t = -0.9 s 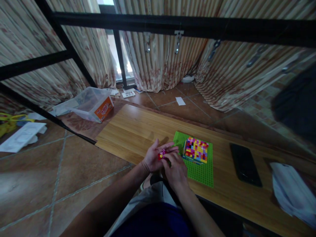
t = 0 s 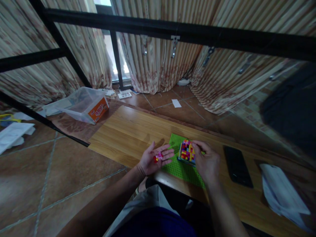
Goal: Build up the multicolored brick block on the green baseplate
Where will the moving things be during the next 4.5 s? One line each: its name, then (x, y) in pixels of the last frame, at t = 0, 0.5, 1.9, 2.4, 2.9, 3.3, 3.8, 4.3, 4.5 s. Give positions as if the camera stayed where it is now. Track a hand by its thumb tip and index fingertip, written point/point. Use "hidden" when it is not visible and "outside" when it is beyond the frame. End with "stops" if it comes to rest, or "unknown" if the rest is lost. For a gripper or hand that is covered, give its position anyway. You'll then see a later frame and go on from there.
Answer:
right hand: (195, 144)/(190, 143) (186, 141)/(183, 142) (185, 140)/(185, 138) (165, 159)/(161, 154) (161, 156)/(157, 155) (167, 153)/(161, 154) (210, 154)/(206, 152) (205, 150)/(202, 148) (204, 150)/(201, 148)

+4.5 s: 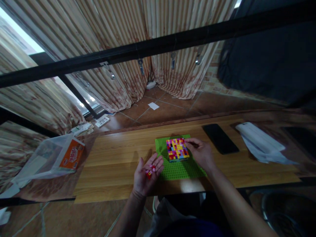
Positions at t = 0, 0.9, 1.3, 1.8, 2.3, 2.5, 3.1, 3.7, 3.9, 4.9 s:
right hand: (185, 143)/(184, 142) (183, 143)/(185, 141) (185, 144)/(187, 144) (154, 173)/(150, 172) (154, 172)/(152, 175) (160, 167)/(157, 172) (182, 144)/(180, 146) (183, 144)/(181, 143) (186, 140)/(185, 138) (185, 142)/(181, 141)

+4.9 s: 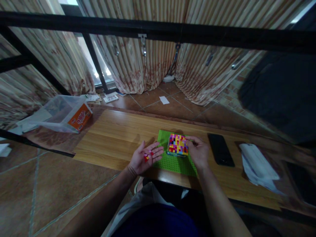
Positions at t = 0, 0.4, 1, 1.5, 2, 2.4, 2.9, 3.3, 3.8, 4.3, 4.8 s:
right hand: (188, 140)/(185, 139) (162, 154)/(157, 152) (155, 155)/(151, 155) (183, 151)/(180, 146) (188, 144)/(185, 141) (185, 141)/(181, 142) (185, 141)/(182, 139) (187, 139)/(186, 138) (186, 139)/(186, 137) (188, 139)/(186, 138) (154, 157)/(148, 155)

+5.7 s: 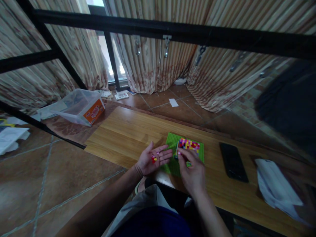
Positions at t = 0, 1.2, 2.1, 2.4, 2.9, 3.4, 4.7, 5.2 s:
right hand: (181, 155)/(176, 150) (193, 146)/(193, 143) (193, 146)/(194, 143) (192, 149)/(189, 145) (158, 154)/(156, 153) (165, 153)/(161, 152) (193, 146)/(189, 144) (194, 146)/(193, 143)

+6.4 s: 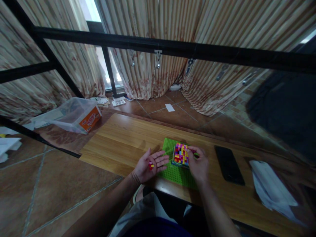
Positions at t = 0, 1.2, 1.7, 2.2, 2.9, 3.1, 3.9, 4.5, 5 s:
small yellow brick: (153, 166) (152, 166) (152, 165) (174, 160) (184, 150) (184, 149) (185, 149) hidden hidden
right hand: (190, 150)/(187, 149) (172, 162)/(168, 159) (153, 166)/(149, 166) (176, 163)/(172, 157) (186, 151)/(185, 149) (186, 150)/(185, 149) (186, 150)/(186, 149) (187, 150)/(186, 149) (158, 167)/(154, 163)

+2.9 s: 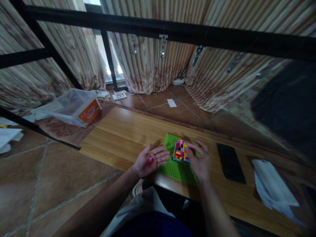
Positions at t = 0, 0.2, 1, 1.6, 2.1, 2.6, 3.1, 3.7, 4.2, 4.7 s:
right hand: (188, 148)/(186, 146) (187, 147)/(187, 145) (188, 146)/(188, 145) (189, 146)/(188, 145) (158, 163)/(154, 159) (155, 159)/(152, 159) (187, 148)/(183, 146) (187, 144)/(184, 145) (190, 145)/(188, 141) (188, 145)/(185, 141)

